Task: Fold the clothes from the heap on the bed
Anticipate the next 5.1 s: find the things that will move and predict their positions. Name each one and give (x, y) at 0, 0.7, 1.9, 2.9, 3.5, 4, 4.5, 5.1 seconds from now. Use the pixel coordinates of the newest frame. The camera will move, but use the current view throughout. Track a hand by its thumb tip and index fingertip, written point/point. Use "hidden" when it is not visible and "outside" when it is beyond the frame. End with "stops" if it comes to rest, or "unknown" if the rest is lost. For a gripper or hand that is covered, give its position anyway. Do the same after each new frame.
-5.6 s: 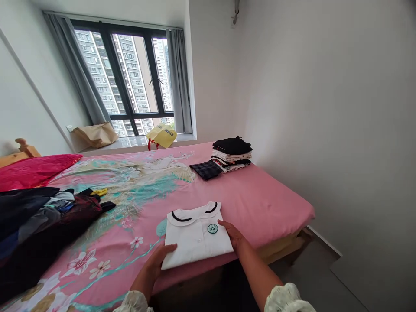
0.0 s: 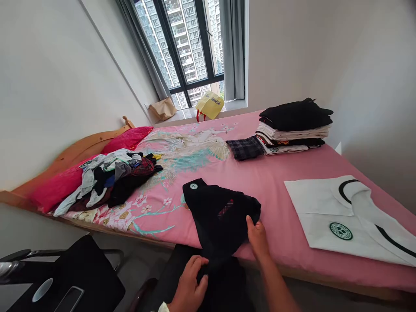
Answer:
black vest with green badge: (220, 221) (172, 285) (111, 297) (187, 256) (174, 266) (165, 273) (169, 275) (185, 241)
left hand: (204, 272)/(209, 263) (156, 291)/(172, 273) (102, 171)/(114, 170) (153, 259)/(155, 255) (132, 289)/(143, 271) (125, 294)/(132, 284) (121, 307)/(126, 311) (163, 232)/(165, 232)

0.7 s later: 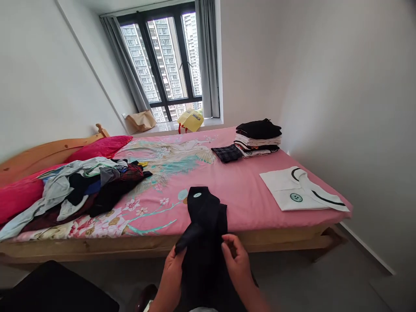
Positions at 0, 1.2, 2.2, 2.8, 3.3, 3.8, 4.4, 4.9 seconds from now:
black vest with green badge: (205, 230) (172, 228) (199, 232) (194, 232) (192, 233) (194, 237) (197, 218) (191, 221)
left hand: (188, 244)/(193, 239) (135, 155)/(140, 157) (163, 247)/(162, 246) (152, 268)/(157, 256) (147, 271)/(152, 264) (147, 280)/(150, 286) (170, 222)/(171, 223) (161, 229)/(163, 226)
right hand: (223, 247)/(221, 237) (217, 123)/(222, 116) (207, 249)/(207, 246) (213, 268)/(211, 258) (222, 264)/(214, 256) (225, 270)/(224, 272) (215, 213)/(216, 215) (214, 217)/(212, 213)

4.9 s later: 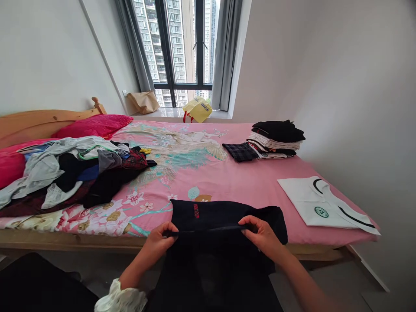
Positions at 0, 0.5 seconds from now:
black vest with green badge: (222, 234) (215, 271)
right hand: (244, 228)/(239, 222) (278, 260)/(274, 259)

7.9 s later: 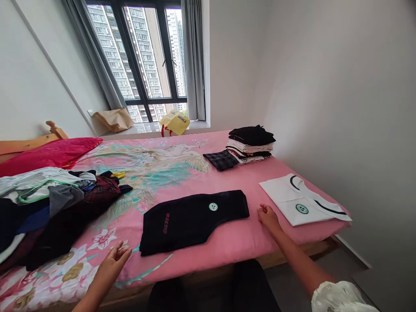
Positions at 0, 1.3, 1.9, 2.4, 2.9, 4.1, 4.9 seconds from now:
black vest with green badge: (192, 220) (195, 220) (192, 218) (191, 219) (193, 248) (203, 226) (211, 226)
left hand: (134, 244)/(127, 238) (151, 253)/(156, 240) (149, 251)/(154, 238) (149, 252)/(154, 237) (133, 228)/(139, 221) unknown
right hand: (256, 207)/(258, 203) (248, 218)/(241, 206) (242, 197)/(243, 200) (238, 200)/(242, 201) (273, 195)/(271, 198) (261, 202)/(263, 200) (258, 211)/(255, 211)

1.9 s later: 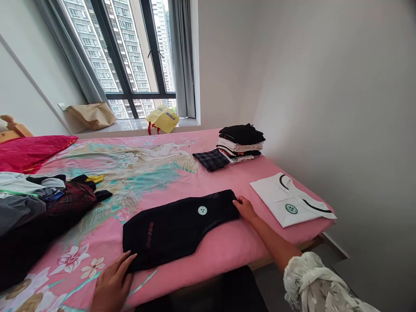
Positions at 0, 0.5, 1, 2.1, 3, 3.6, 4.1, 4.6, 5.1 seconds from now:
black vest with green badge: (179, 228) (178, 228) (177, 269) (190, 237) (200, 236) (187, 248) (182, 251) (186, 245) (185, 247)
left hand: (128, 271)/(134, 254) (127, 272)/(134, 253) (103, 251)/(112, 240) unknown
right hand: (233, 201)/(234, 204) (229, 204)/(232, 205) (266, 202)/(263, 204) (253, 208)/(254, 205) (249, 217)/(246, 217) (199, 221)/(199, 214) (219, 222)/(217, 221) (206, 250)/(208, 231) (208, 238)/(208, 233)

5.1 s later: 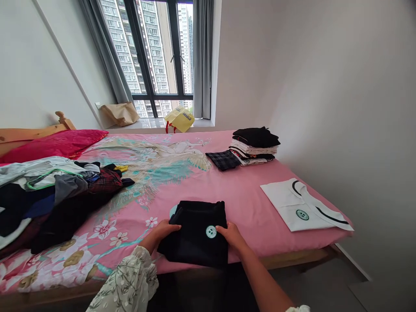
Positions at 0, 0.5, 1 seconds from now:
black vest with green badge: (196, 232) (212, 222) (212, 225)
left hand: (181, 226)/(180, 227) (202, 189)/(206, 184) (186, 241)/(185, 235)
right hand: (217, 226)/(217, 224) (217, 255)/(216, 249) (237, 256)/(234, 255)

